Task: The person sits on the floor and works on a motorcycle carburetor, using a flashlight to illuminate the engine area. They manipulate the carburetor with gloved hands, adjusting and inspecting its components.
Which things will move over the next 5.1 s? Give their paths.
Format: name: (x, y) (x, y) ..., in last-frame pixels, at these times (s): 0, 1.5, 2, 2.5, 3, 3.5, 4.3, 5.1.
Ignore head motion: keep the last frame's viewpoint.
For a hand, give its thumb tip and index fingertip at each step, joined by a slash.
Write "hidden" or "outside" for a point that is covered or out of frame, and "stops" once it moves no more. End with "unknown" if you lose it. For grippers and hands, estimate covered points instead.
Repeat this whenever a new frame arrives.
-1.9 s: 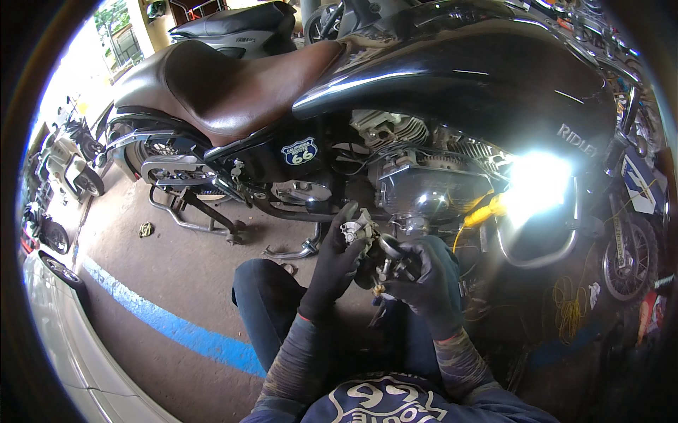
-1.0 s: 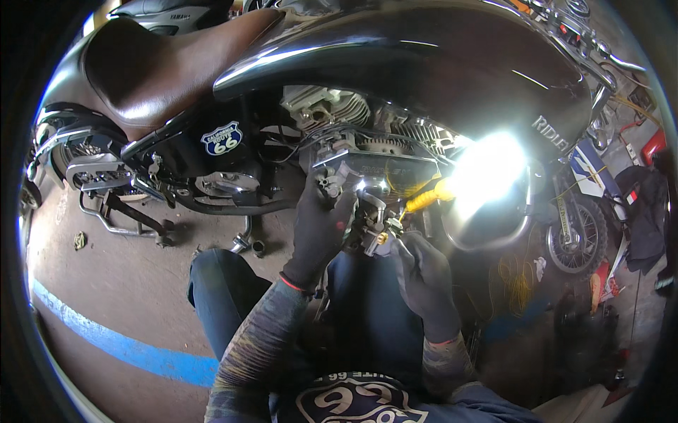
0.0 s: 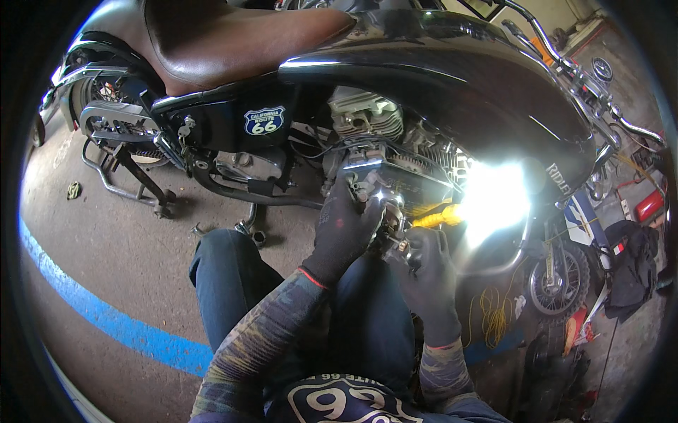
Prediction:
right hand: (404, 244)/(414, 239) (401, 248)/(411, 236) (393, 248)/(406, 237) (396, 248)/(408, 239) (398, 248)/(410, 235) (397, 249)/(408, 240) stops

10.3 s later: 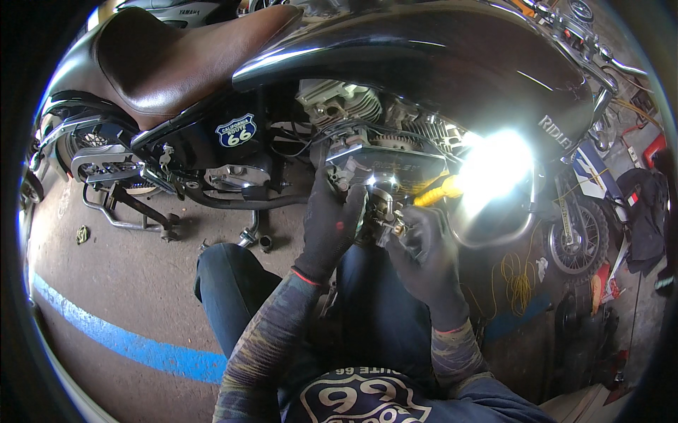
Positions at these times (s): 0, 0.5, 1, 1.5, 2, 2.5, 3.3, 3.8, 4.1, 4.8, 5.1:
thin metal needle: hidden hidden hidden hidden hidden hidden (390, 222) (408, 225) (410, 221) (410, 215) hidden
left hand: (357, 187)/(346, 172) (358, 187)/(347, 175) (359, 188)/(340, 166) (359, 188)/(343, 170) (356, 187)/(346, 176) (355, 186)/(342, 173) (354, 185)/(343, 175) (351, 187)/(341, 177) (350, 187)/(341, 179) (342, 184)/(339, 181) (331, 182)/(354, 183)
right hand: (396, 231)/(405, 218) (399, 236)/(400, 219) (400, 235)/(412, 217) (395, 232)/(407, 219) (400, 237)/(403, 218) (382, 230)/(387, 210) (407, 233)/(404, 218) (427, 226)/(420, 217) (433, 219)/(426, 215) (437, 201)/(433, 196) (450, 186)/(448, 166)

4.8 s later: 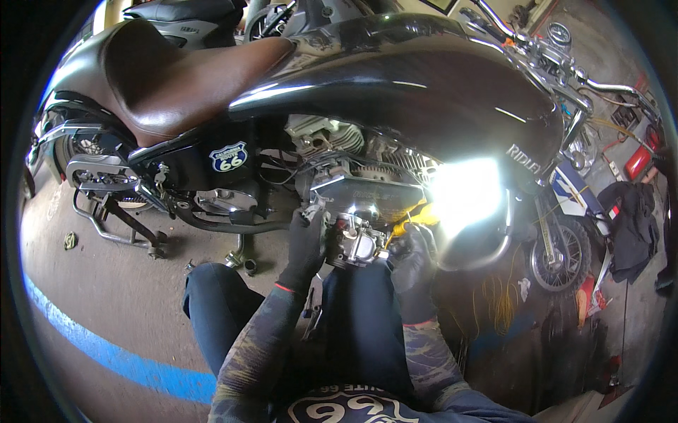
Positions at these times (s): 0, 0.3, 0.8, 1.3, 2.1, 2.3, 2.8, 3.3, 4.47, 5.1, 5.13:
silver metal carburetor: (355, 241) (364, 236) (376, 247) (369, 255) (356, 294) (345, 281) (352, 266) (354, 270) (356, 271) (357, 276) (356, 277)
thin metal needle: (389, 241) hidden hidden hidden hidden hidden hidden hidden (419, 231) (403, 243) (403, 245)
left hand: (325, 212)/(322, 209) (315, 210)/(336, 211) (317, 220)/(347, 219) (313, 231)/(324, 216) (298, 266)/(298, 248) (303, 275)/(290, 255) (314, 242)/(322, 258) (326, 257)/(326, 255) (320, 242)/(328, 259) stops
right hand: (414, 228)/(410, 223) (425, 213)/(424, 195) (432, 238)/(435, 204) (442, 229)/(455, 195) (414, 273)/(404, 257) (410, 246)/(399, 232) (422, 237)/(409, 231) (443, 238)/(429, 230) (426, 238)/(425, 230) (408, 251)/(416, 246) (407, 250)/(415, 247)

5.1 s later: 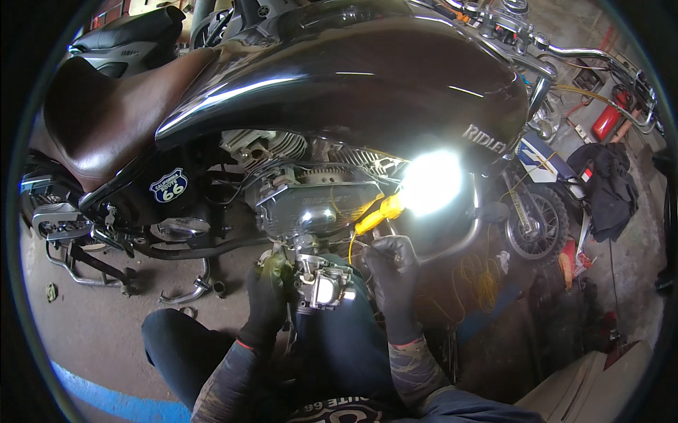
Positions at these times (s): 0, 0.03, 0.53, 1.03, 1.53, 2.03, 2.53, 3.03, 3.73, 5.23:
silver metal carburetor: (321, 283) (321, 284) (322, 278) (321, 279) (321, 280) (321, 278) (303, 251) (303, 269) (298, 294) (308, 270)
thin metal needle: (362, 243) (362, 245) (359, 244) (353, 247) (353, 244) (345, 245) hidden hidden hidden (322, 223)
left hand: (275, 261)/(291, 270) (275, 260)/(290, 270) (274, 252)/(289, 264) (279, 251)/(291, 257) (288, 256)/(294, 259) (290, 257)/(295, 261) (247, 241)/(272, 226) (261, 246)/(282, 233) (246, 257)/(278, 227) (265, 237)/(290, 233)
right hand: (369, 250)/(377, 244) (368, 250)/(376, 245) (360, 256)/(365, 246) (365, 252)/(363, 244) (360, 250)/(356, 240) (357, 251)/(354, 243) (353, 230)/(346, 215) (346, 239)/(342, 227) (332, 291)/(338, 273) (332, 234)/(328, 217)

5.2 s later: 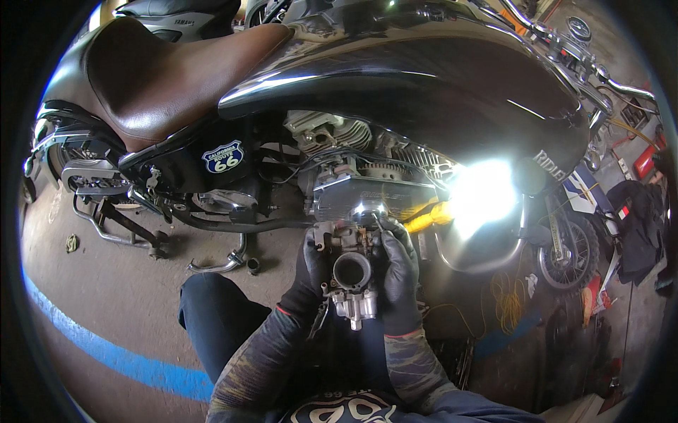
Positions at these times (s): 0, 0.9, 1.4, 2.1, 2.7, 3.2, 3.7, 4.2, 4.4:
silver metal carburetor: (353, 266) (359, 267) (376, 257) (373, 258) (386, 267) (378, 258) (380, 262) (372, 252) (376, 250)
thin metal needle: (378, 222) hidden hidden (361, 211) (363, 221) (365, 211) (370, 202) (375, 193) (381, 192)
left hand: (313, 226)/(338, 225) (353, 251)/(333, 207) (376, 249)/(351, 196) (351, 229)/(354, 187) (334, 214)/(329, 230) (337, 218)/(346, 207) (352, 217)/(363, 197) (334, 240)/(340, 212) (343, 241)/(353, 212)
right hand: (387, 235)/(384, 218) (373, 214)/(365, 207) (391, 207)/(383, 196) (383, 216)/(377, 208) (391, 224)/(385, 219) (393, 206)/(391, 207) (396, 205)/(390, 201) (396, 197)/(389, 195) (382, 211)/(395, 196)

